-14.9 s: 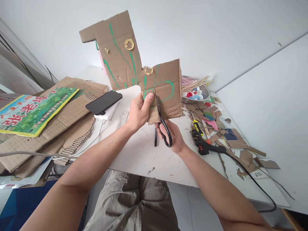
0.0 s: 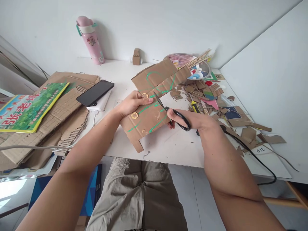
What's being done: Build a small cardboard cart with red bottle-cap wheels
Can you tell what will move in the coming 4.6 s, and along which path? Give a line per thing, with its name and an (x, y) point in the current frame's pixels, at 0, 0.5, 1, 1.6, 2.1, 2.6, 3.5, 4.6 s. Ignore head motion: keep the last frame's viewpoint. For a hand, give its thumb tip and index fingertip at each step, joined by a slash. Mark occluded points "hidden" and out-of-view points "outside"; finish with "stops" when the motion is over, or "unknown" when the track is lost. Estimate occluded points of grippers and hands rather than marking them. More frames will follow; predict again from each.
large cardboard sheet with green markings: (152, 103) (153, 104) (153, 105) (152, 104) (148, 104) (149, 106) (151, 106) (159, 106)
black-handled scissors: (169, 112) (170, 112) (170, 112) (167, 112) (164, 111) (163, 110) (163, 109) (204, 85)
narrow cardboard strip: hidden hidden hidden hidden hidden (173, 89) (173, 89) (184, 84)
left hand: (159, 100)/(148, 106) (162, 105)/(148, 108) (163, 107)/(145, 109) (163, 107)/(145, 108) (162, 104)/(137, 107) (160, 107)/(145, 111) (165, 109)/(144, 111) (166, 103)/(146, 114)
right hand: (159, 108)/(171, 124) (155, 107)/(168, 122) (158, 106)/(172, 125) (160, 108)/(169, 126) (157, 108)/(166, 121) (158, 105)/(161, 122) (153, 104)/(159, 119) (172, 85)/(183, 99)

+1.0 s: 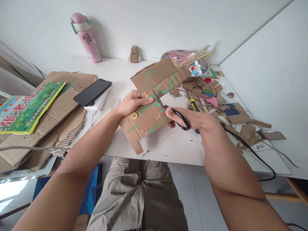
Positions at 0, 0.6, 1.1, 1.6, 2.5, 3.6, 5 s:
large cardboard sheet with green markings: (151, 103) (149, 102) (146, 102) (147, 105) (148, 105) (157, 104) (37, 109)
black-handled scissors: (168, 110) (164, 110) (162, 109) (161, 108) (161, 107) (202, 82) (190, 87)
narrow cardboard strip: hidden hidden hidden (170, 87) (170, 87) (182, 81) (173, 87)
left hand: (161, 105)/(143, 107) (161, 105)/(142, 107) (159, 102)/(135, 106) (158, 106)/(143, 109) (163, 107)/(142, 109) (163, 101)/(144, 113) unknown
right hand: (156, 104)/(171, 123) (157, 106)/(168, 124) (154, 106)/(164, 119) (155, 104)/(160, 120) (151, 102)/(158, 117) (170, 83)/(182, 97) (166, 89)/(182, 96)

